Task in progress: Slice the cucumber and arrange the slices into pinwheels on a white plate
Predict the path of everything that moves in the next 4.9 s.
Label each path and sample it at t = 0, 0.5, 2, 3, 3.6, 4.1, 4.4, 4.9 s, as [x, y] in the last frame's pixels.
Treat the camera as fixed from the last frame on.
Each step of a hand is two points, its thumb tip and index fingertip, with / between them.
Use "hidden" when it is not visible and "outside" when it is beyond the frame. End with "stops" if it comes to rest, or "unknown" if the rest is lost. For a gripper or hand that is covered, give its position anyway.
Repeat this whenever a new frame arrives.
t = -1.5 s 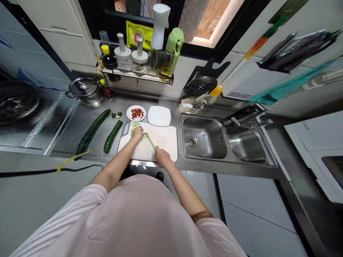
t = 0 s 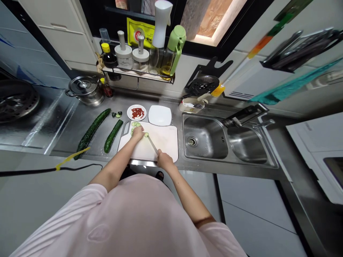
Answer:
kitchen knife with black handle: [155, 148] [153, 145] [153, 146] [156, 149] [162, 149] stops
cucumber slice: [146, 134] [146, 135] [146, 135] [147, 134] [147, 135] [141, 140] [135, 140] [133, 139]
left hand: [145, 134]/[143, 131] [145, 134]/[143, 131] [144, 133]/[144, 131] [144, 134]/[145, 132] [146, 135]/[146, 135] [139, 140]/[140, 141] [132, 139]/[133, 139] [130, 139]/[131, 139]

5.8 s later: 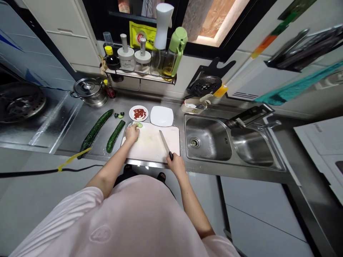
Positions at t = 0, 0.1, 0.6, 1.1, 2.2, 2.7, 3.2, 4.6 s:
kitchen knife with black handle: [166, 145] [165, 145] [165, 145] [165, 145] [157, 148] stops
cucumber slice: [140, 126] [140, 126] [140, 125] [142, 126] [148, 135] stops
left hand: [137, 129]/[137, 126] [138, 128]/[138, 125] [139, 127]/[139, 124] [140, 127]/[141, 125] [146, 132]/[148, 131] stops
right hand: [169, 157]/[171, 157] [169, 157]/[171, 158] [169, 157]/[171, 159] [168, 157]/[170, 159] [161, 158]/[164, 159] [161, 159]/[163, 160] [159, 158]/[161, 159] [159, 154]/[161, 155]

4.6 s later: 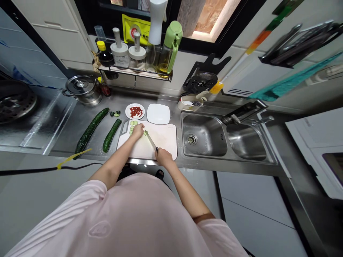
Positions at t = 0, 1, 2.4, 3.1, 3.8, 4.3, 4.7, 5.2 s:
cucumber slice: [145, 133] [145, 133] [146, 132] [146, 133] [146, 132] [146, 135] [143, 140] [133, 140]
left hand: [143, 130]/[144, 128] [143, 131]/[144, 128] [143, 131]/[144, 128] [144, 132]/[146, 130] [144, 133]/[146, 131] [144, 135]/[145, 134] [141, 140]/[141, 139] [130, 140]/[130, 139]
right hand: [157, 152]/[158, 153] [157, 152]/[158, 153] [158, 155]/[159, 156] [156, 154]/[158, 155] [159, 158]/[161, 159] [162, 157]/[164, 159] stops

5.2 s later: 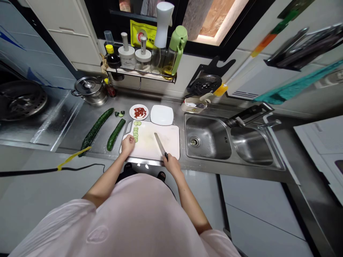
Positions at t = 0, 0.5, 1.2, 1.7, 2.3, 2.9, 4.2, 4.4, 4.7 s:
cucumber slice: [139, 124] [139, 124] [139, 124] [140, 124] [149, 134] stops
left hand: [133, 140]/[134, 139] [132, 140]/[133, 140] [138, 126]/[137, 122] [138, 125]/[139, 123] [146, 134]/[147, 132] stops

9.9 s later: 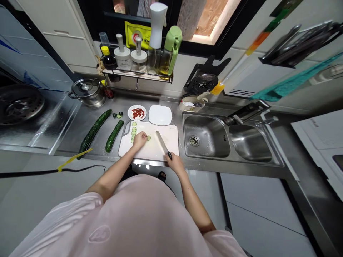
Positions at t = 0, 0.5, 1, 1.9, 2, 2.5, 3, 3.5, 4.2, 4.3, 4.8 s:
cucumber slice: [148, 138] [135, 143] [135, 143] [134, 144] [134, 144] hidden hidden hidden hidden hidden hidden
cucumber slice: [135, 124] [135, 124] [135, 124] [134, 123] [134, 123] [147, 130] [147, 133] stops
left hand: [147, 138]/[147, 137] [133, 144]/[133, 143] [131, 140]/[132, 139] [134, 125]/[133, 123] [133, 125]/[134, 123] [145, 131]/[146, 129] stops

